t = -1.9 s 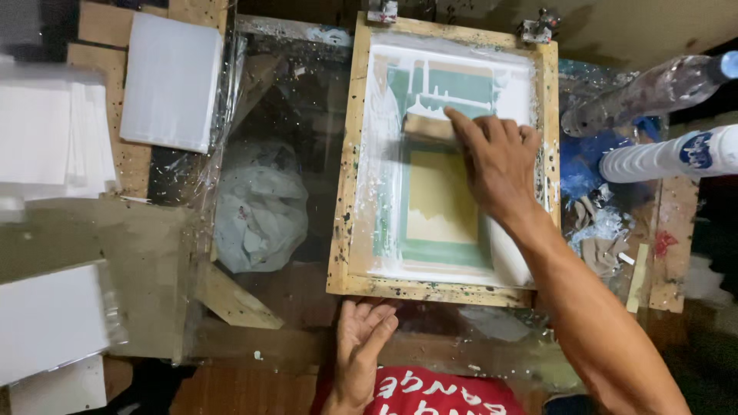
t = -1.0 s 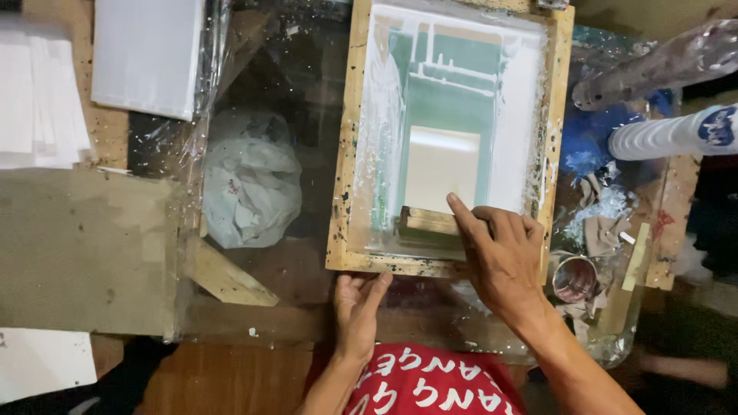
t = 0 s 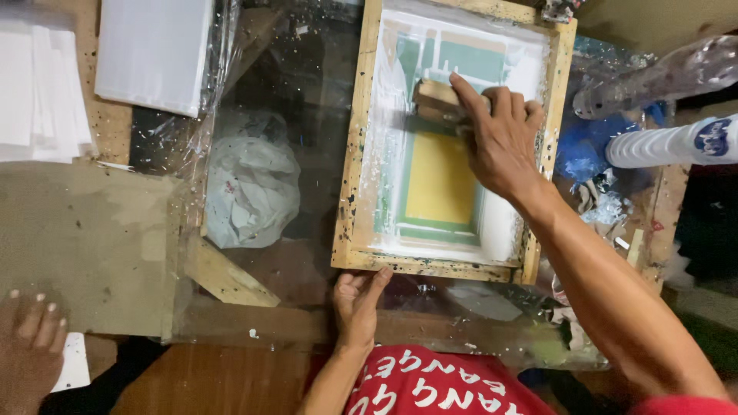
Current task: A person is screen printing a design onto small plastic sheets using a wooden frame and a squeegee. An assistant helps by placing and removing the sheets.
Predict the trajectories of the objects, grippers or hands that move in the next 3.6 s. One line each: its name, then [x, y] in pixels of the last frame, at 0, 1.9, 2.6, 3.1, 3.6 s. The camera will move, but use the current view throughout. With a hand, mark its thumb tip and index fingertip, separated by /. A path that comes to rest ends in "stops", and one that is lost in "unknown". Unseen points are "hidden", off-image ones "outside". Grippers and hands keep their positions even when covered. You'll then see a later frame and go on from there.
wooden squeegee: [464, 101] hidden hidden hidden outside
wooden screen printing frame: [452, 136] hidden [499, 55] [565, 47] [563, 51]
left hand: [387, 279]/[375, 278] [421, 124]/[411, 122] [413, 118]/[413, 121] [411, 130]/[409, 144] [396, 103]/[390, 115]

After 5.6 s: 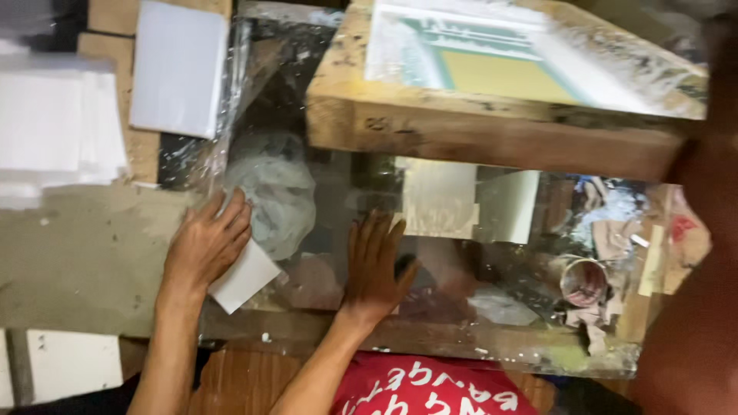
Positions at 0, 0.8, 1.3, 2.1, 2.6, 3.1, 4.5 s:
wooden squeegee: hidden [692, 29] [509, 211] [453, 42] [447, 240] [443, 214] [444, 120]
wooden screen printing frame: [502, 75] [515, 77] [457, 144] [448, 156] [447, 148] stops
left hand: [239, 231]/[244, 212] [436, 243]/[421, 211] [414, 346]/[365, 293] [404, 326]/[380, 289] [404, 319]/[386, 297] [409, 316]/[388, 290] [393, 288]/[387, 294]
right hand: [663, 90]/[673, 42] [699, 55]/[732, 12] [538, 248]/[525, 199] [470, 62]/[453, 41] [451, 257]/[444, 223] [450, 227]/[442, 202] [454, 147]/[436, 107]

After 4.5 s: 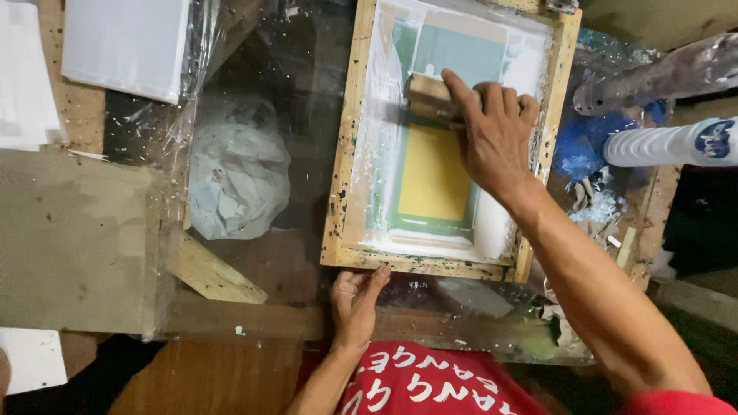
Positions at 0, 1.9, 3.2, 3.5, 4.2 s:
wooden squeegee: [458, 98] hidden outside [680, 111] [510, 179]
wooden screen printing frame: [450, 129] [547, 39] [633, 56] [533, 96] [461, 125]
white printed plastic sheet: hidden hidden hidden [371, 186] [205, 241]
left hand: [385, 275]/[377, 281] [408, 116]/[406, 116] [391, 167]/[403, 152] [307, 184]/[308, 170] [389, 305]/[352, 276]
right hand: [463, 128]/[453, 82] outside outside unknown

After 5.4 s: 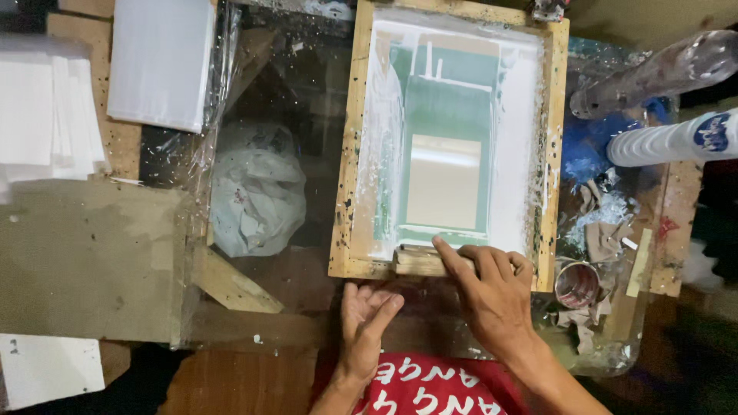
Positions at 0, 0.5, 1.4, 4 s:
wooden squeegee: [447, 262] [458, 96] [445, 182] outside
wooden screen printing frame: [450, 143] [452, 141] [450, 143] [542, 79]
left hand: [398, 305]/[374, 301] [397, 299]/[373, 297] [388, 282]/[378, 274] [379, 208]/[375, 190]
right hand: [455, 275]/[442, 244] [467, 113]/[452, 80] [461, 194]/[437, 164] outside

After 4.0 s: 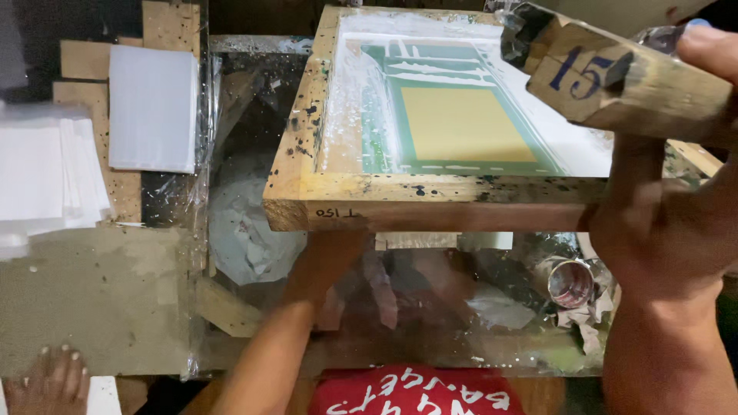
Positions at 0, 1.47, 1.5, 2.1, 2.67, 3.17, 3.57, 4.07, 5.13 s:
wooden squeegee: [628, 81] [414, 112] [415, 123] [427, 271] [418, 131] [419, 243] [414, 159] [424, 242] [510, 209]
wooden screen printing frame: [455, 113] [421, 160] [420, 159] [421, 163] [423, 161] [422, 164] [423, 163] [421, 162] [418, 151]
left hand: [362, 231]/[356, 214] [402, 327]/[381, 292] [398, 325]/[382, 296] [397, 321]/[379, 322] [387, 307]/[381, 302] [386, 301]/[381, 311] [386, 302]/[382, 307] [387, 301]/[379, 313] [385, 306]/[402, 288]
right hand: [649, 96]/[687, 55] [432, 131]/[408, 106] [432, 142]/[410, 118] [423, 287]/[419, 253] [432, 149]/[412, 119] [440, 252]/[408, 229] [428, 175]/[408, 149] [439, 256]/[413, 228] [533, 230]/[550, 187]

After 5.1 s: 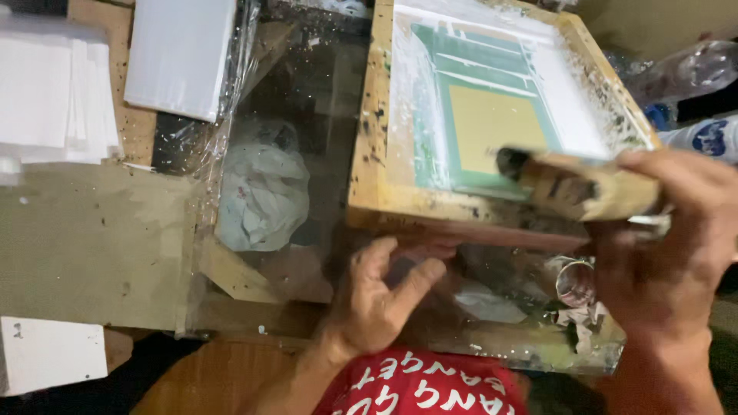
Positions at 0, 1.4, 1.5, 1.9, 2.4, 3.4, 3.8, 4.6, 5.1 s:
wooden squeegee: [588, 187] outside outside outside [635, 182] [516, 197] [469, 33] [452, 201] [515, 72]
wooden screen printing frame: [496, 118] [576, 67] [582, 62] [613, 80] [541, 107] [473, 145] [463, 150] stops
white printed plastic sheet: hidden hidden hidden [350, 204] [304, 215] hidden hidden hidden hidden
left hand: [439, 272]/[451, 258] [386, 136]/[385, 132] [382, 135]/[390, 140] [252, 181]/[240, 161] [428, 262]/[405, 260] [431, 325]/[400, 286] [420, 310]/[393, 279] [420, 311]/[399, 289] [411, 302]/[390, 283]

